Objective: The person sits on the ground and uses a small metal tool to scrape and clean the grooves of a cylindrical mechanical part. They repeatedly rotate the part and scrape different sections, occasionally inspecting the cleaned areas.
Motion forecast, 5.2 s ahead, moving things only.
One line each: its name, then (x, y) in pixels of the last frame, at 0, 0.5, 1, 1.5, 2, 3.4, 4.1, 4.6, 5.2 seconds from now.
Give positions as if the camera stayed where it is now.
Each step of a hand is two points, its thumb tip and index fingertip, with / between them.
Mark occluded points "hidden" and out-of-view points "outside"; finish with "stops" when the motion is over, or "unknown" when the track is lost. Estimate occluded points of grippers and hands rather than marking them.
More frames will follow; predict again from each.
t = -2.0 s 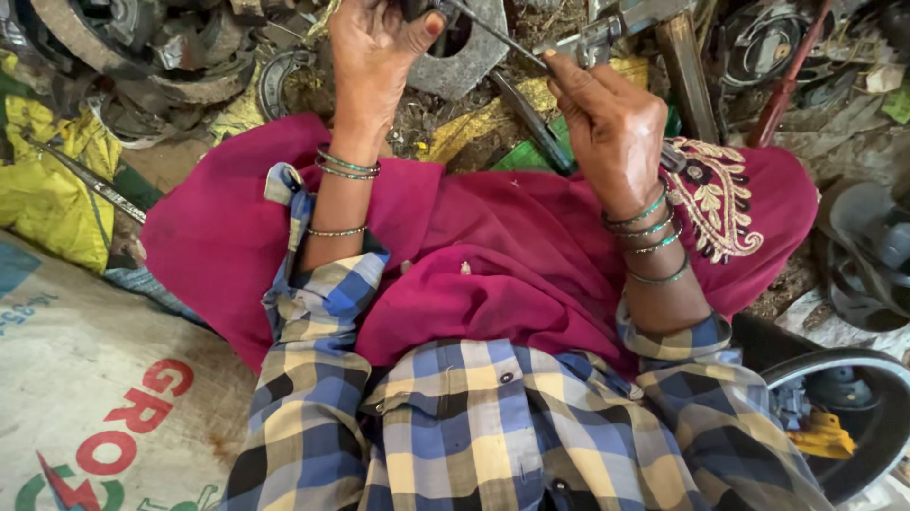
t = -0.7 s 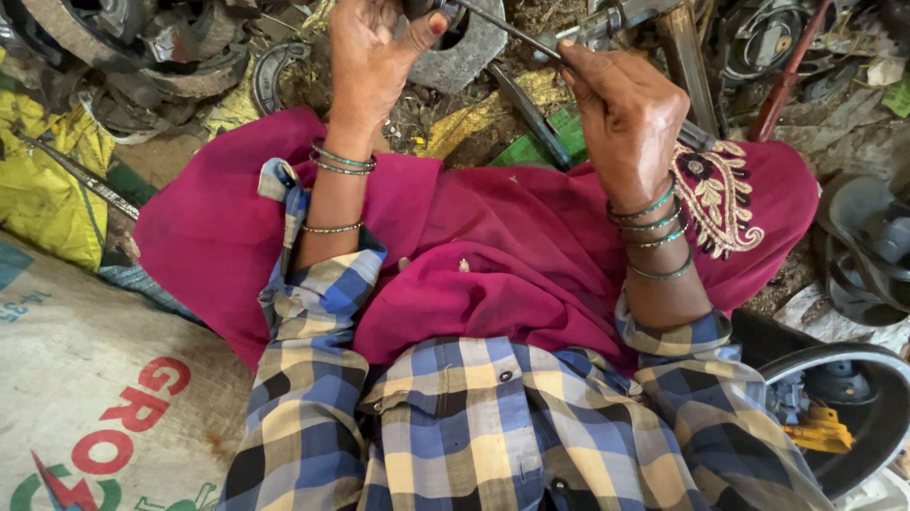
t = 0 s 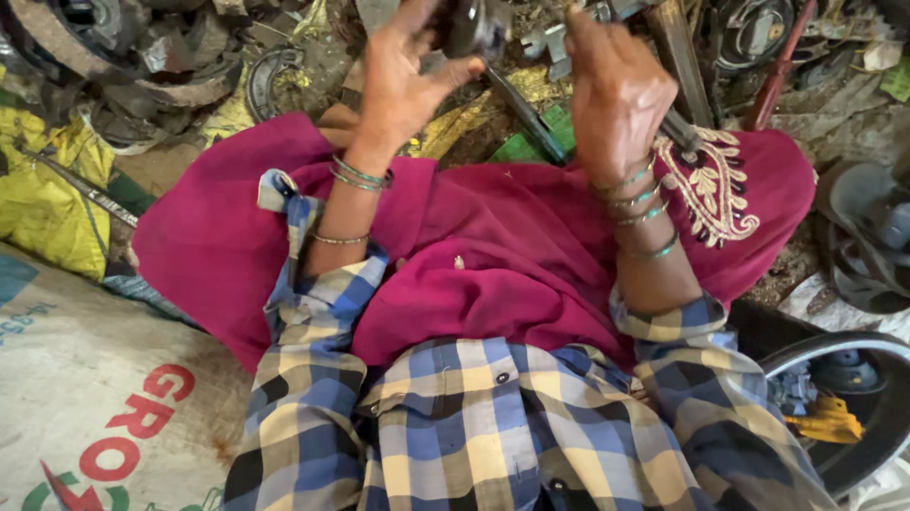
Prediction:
grooved metal piston: (476, 27) (437, 10) (495, 28) (519, 46) (516, 40) (523, 17) outside outside (508, 64)
thin metal scraping tool with gray handle: (626, 68) (590, 55) hidden hidden hidden hidden hidden hidden hidden
left hand: (480, 62)/outside (446, 37)/outside (492, 74)/outside (508, 82)/(503, 19) (460, 18)/(459, 17) (475, 32)/(473, 23) (446, 44)/(447, 37) outside (506, 111)/(498, 12)
right hand: (578, 33)/(575, 8) (590, 64)/(585, 42) (545, 30)/(539, 9) (529, 58)/(519, 11) (506, 73)/(530, 15) (561, 19)/outside (555, 2)/outside (550, 11)/outside (544, 26)/(515, 44)

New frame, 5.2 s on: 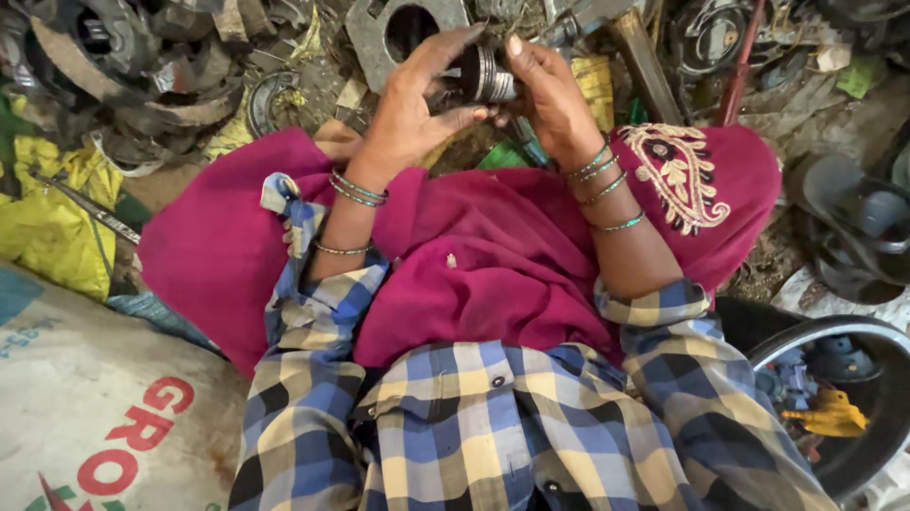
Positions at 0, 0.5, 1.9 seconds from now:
grooved metal piston: (486, 74) (492, 72) (456, 40)
left hand: (486, 115)/(473, 27) (496, 108)/(478, 30) (463, 71)/(434, 18)
right hand: (517, 39)/(492, 58) (517, 47)/(498, 59) (534, 66)/(533, 63)

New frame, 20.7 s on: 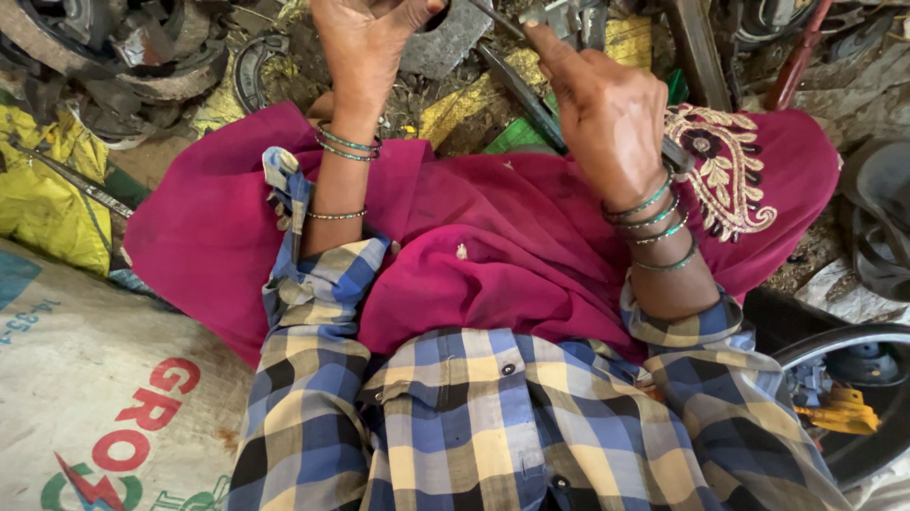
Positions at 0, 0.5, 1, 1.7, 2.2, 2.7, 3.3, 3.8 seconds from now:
grooved metal piston: (431, 11) hidden hidden (432, 9) (455, 8) hidden hidden hidden
thin metal scraping tool with gray handle: (552, 51) (525, 63) (523, 46) (522, 46) (528, 46) (534, 47) (536, 47) (522, 49)
right hand: (548, 64)/(532, 25) (535, 75)/(510, 34) (524, 60)/(516, 24) (522, 63)/(511, 23) (586, 9)/outside (531, 56)/(522, 23) (534, 55)/(526, 20) (533, 68)/(524, 41)

